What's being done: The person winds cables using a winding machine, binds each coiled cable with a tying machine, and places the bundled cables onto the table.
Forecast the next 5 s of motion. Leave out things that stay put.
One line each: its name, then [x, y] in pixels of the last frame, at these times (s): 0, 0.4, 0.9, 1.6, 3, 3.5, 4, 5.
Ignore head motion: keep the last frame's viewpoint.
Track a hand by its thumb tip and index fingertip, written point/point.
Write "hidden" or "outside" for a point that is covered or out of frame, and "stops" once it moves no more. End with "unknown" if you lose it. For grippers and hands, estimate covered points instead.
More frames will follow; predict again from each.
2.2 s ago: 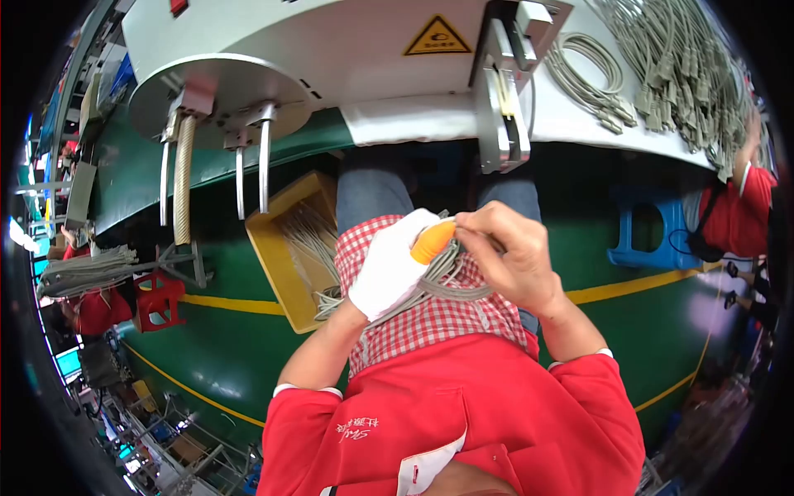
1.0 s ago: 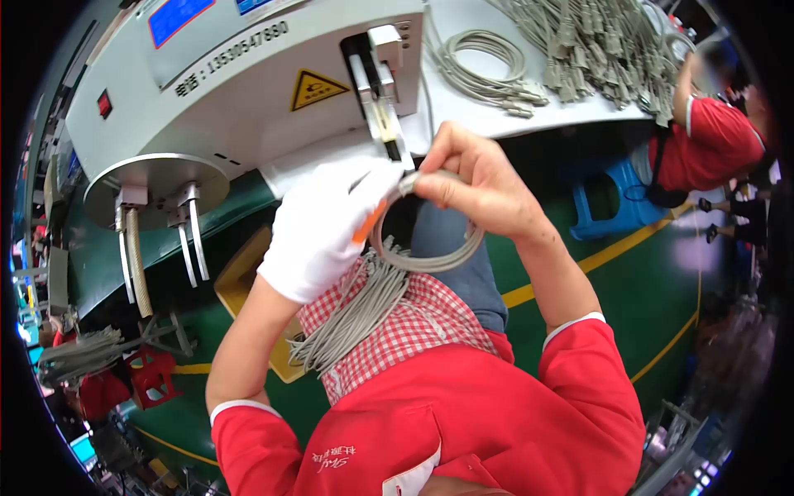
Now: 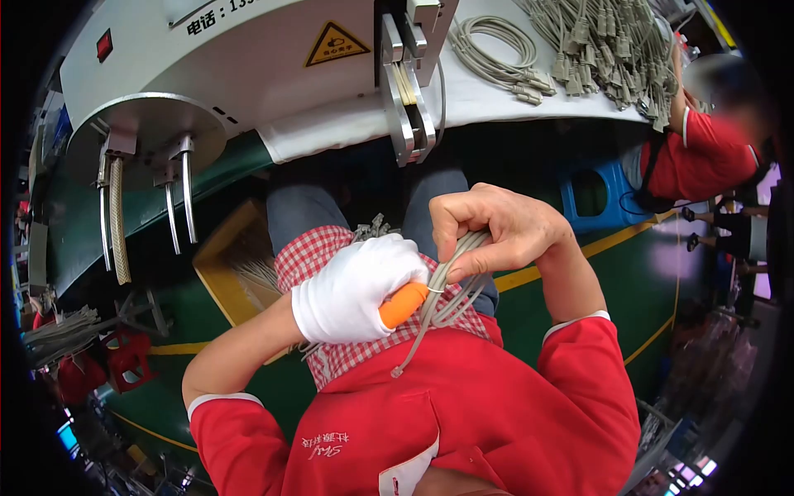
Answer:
grey cable with connectors: [449, 283] [412, 266] [432, 297] [444, 245] hidden hidden hidden hidden
grey cable with connectors: hidden hidden hidden hidden hidden hidden [301, 321] [278, 281]
left hand: [411, 301]/[418, 286] [396, 272]/[394, 264] [397, 295]/[412, 279] [398, 283]/[399, 272] [256, 334]/[255, 310] [299, 335]/[286, 328] [267, 346]/[262, 339] [275, 306]/[267, 278]
right hand: [450, 286]/[454, 259] [435, 269]/[441, 255] [444, 266]/[419, 238] [422, 283]/[402, 276] [490, 155]/[495, 145] [325, 290]/[319, 283] [313, 308]/[313, 303] [303, 289]/[314, 278]

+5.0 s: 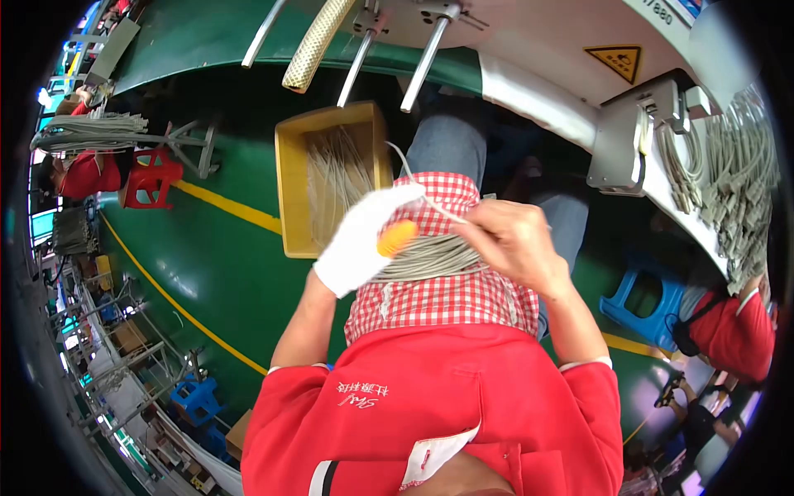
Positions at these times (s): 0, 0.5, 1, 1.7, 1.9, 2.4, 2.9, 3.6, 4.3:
grey cable with connectors: [434, 207] [453, 224] [390, 181] outside outside [347, 40] [330, 27] [455, 229] [634, 186]
left hand: [418, 229]/[418, 195] [423, 237]/[430, 221] [333, 208]/[325, 190] [258, 16]/[269, 25] [244, 37]/[262, 54] [229, 52]/[249, 58] [233, 44]/[299, 13] [434, 260]/[441, 237] [646, 135]/[637, 120]
right hand: [458, 231]/[472, 228] [450, 236]/[471, 225] [454, 213]/[455, 156] outside [541, 78]/[581, 25] [512, 91]/[544, 32] [381, 6]/outside [483, 242]/[493, 223] [667, 154]/[668, 159]

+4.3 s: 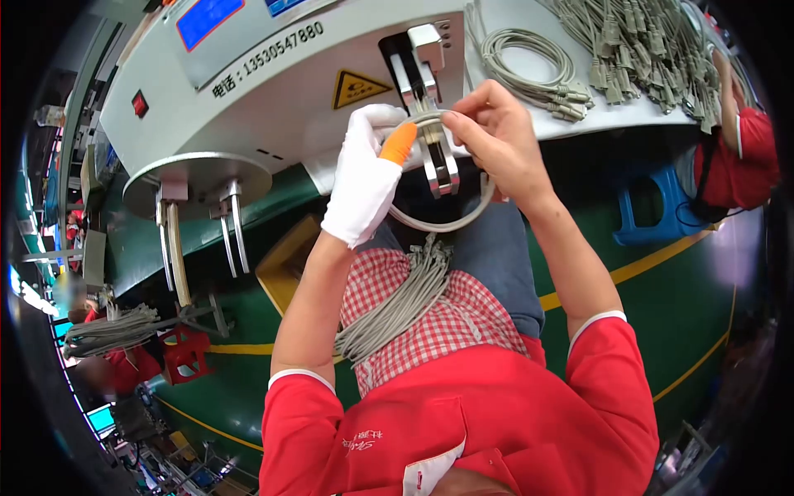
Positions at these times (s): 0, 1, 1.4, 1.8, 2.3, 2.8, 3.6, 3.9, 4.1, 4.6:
grey cable with connectors: [439, 180] [476, 264] [429, 244] [446, 282] [617, 168] [518, 78] hidden hidden hidden hidden
grey cable with connectors: hidden hidden hidden hidden hidden hidden [330, 333] [355, 305] [368, 338] [305, 377]
left hand: [410, 129]/[401, 122] [417, 239]/[438, 211] [414, 263]/[413, 256] [425, 299]/[429, 281] [389, 254]/[399, 258] [269, 310]/[276, 304] [316, 346]/[317, 343] [344, 326]/[338, 313] [336, 342]/[329, 329] [204, 390]/[209, 374]
right hand: [447, 118]/[458, 119] [463, 221]/[476, 207] [442, 262]/[430, 257] [434, 279]/[433, 254] [656, 137]/[669, 122] [510, 80]/[524, 53] [353, 333]/[343, 318] [386, 289]/[386, 289] [377, 325]/[382, 322] [399, 322]/[400, 315]

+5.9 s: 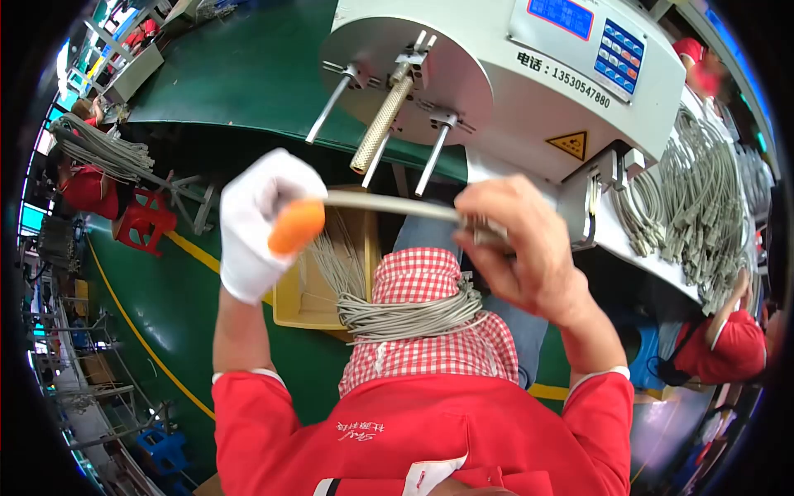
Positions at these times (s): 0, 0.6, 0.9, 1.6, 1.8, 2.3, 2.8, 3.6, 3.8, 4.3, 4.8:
grey cable with connectors: [391, 205] [377, 83] [359, 88] [380, 127] [374, 134] [360, 137] [434, 252] [541, 272] [560, 281] [577, 224] [577, 233]
left hand: [324, 202]/[311, 201] [329, 87]/[323, 104] [281, 107]/[289, 130] [282, 125]/[292, 134] [294, 121]/[306, 126] [284, 118]/[339, 113] [423, 261]/[422, 249] [526, 288]/[542, 265] [543, 270]/[559, 253] [571, 183]/[567, 169] [579, 179]/[572, 173]
right hand: [464, 233]/[470, 201] [435, 114]/[454, 80] [510, 165]/[536, 124] [501, 191]/[522, 152] [468, 155]/[490, 103] [393, 152]/[390, 130] [457, 259]/[451, 228] [557, 281]/[568, 266] [573, 274]/[581, 258] [603, 187]/[607, 193] [603, 186]/[606, 193]

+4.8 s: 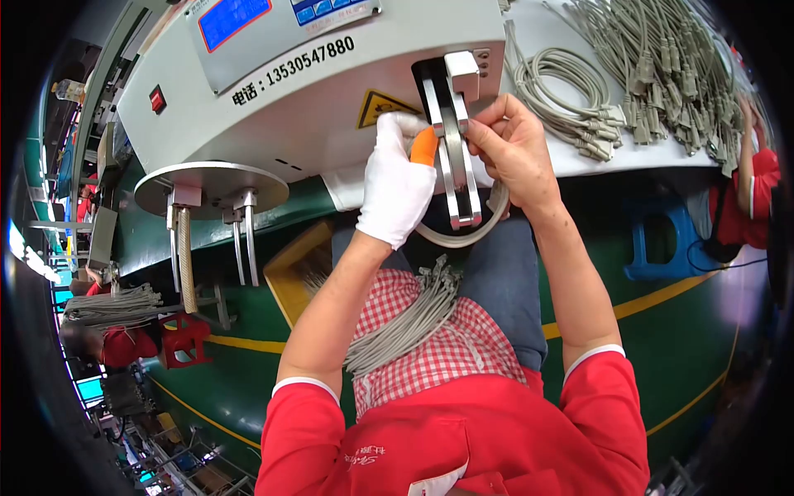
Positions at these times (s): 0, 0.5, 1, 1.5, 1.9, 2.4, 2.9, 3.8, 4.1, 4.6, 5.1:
grey cable with connectors: [462, 205] [488, 287] [463, 268] [451, 320] [648, 229] [547, 85] hidden hidden hidden hidden hidden
grey cable with connectors: hidden hidden hidden hidden hidden hidden hidden [342, 334] [381, 356] [307, 392] [328, 355]
left hand: [428, 136]/[418, 135] [423, 237]/[447, 209] [412, 293]/[413, 281] [424, 326]/[432, 311] [405, 299]/[406, 284] [293, 307]/[308, 309] [316, 365]/[317, 348] [295, 351]/[286, 336] [326, 363]/[334, 364] [224, 356]/[205, 340] [312, 353]/[311, 339]
right hand: [463, 125]/[478, 127] [492, 232]/[507, 224] [450, 297]/[446, 295] [433, 318]/[449, 309] [697, 211]/[707, 221] [526, 101]/[553, 91] [551, 222]/[556, 214] [399, 322]/[398, 320] [391, 347]/[394, 339] [391, 339]/[392, 334] [351, 358]/[352, 350]

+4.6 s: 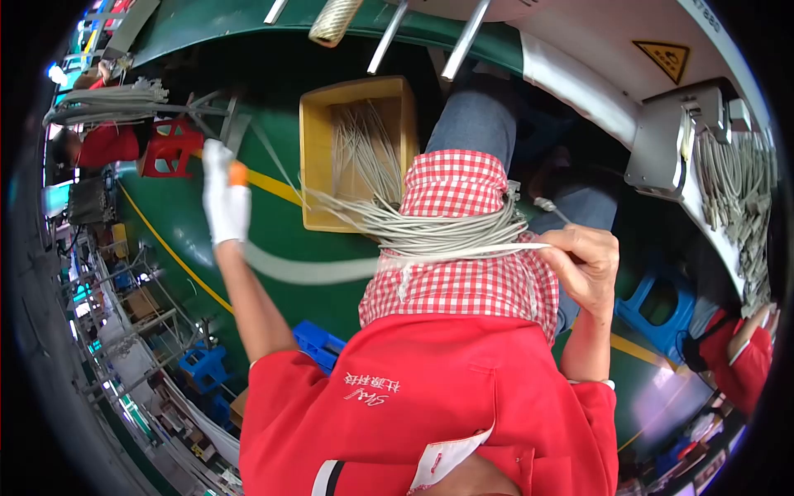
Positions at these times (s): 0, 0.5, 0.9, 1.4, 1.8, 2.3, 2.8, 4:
grey cable with connectors: [366, 265] [446, 230] [426, 181] [398, 102] outside outside outside [400, 197]
left hand: [237, 171]/[221, 142] [418, 216]/[423, 197] [343, 170]/[341, 130] [324, 118]/[315, 98] outside outside/[284, 17] [256, 16]/[276, 30] [376, 141]/[380, 123]
right hand: [536, 250]/[542, 245] [482, 250]/[493, 240] [534, 225]/[526, 209] [498, 158]/[507, 87] outside [618, 73]/[663, 27] [577, 73]/[615, 17] [444, 291]/[477, 238]

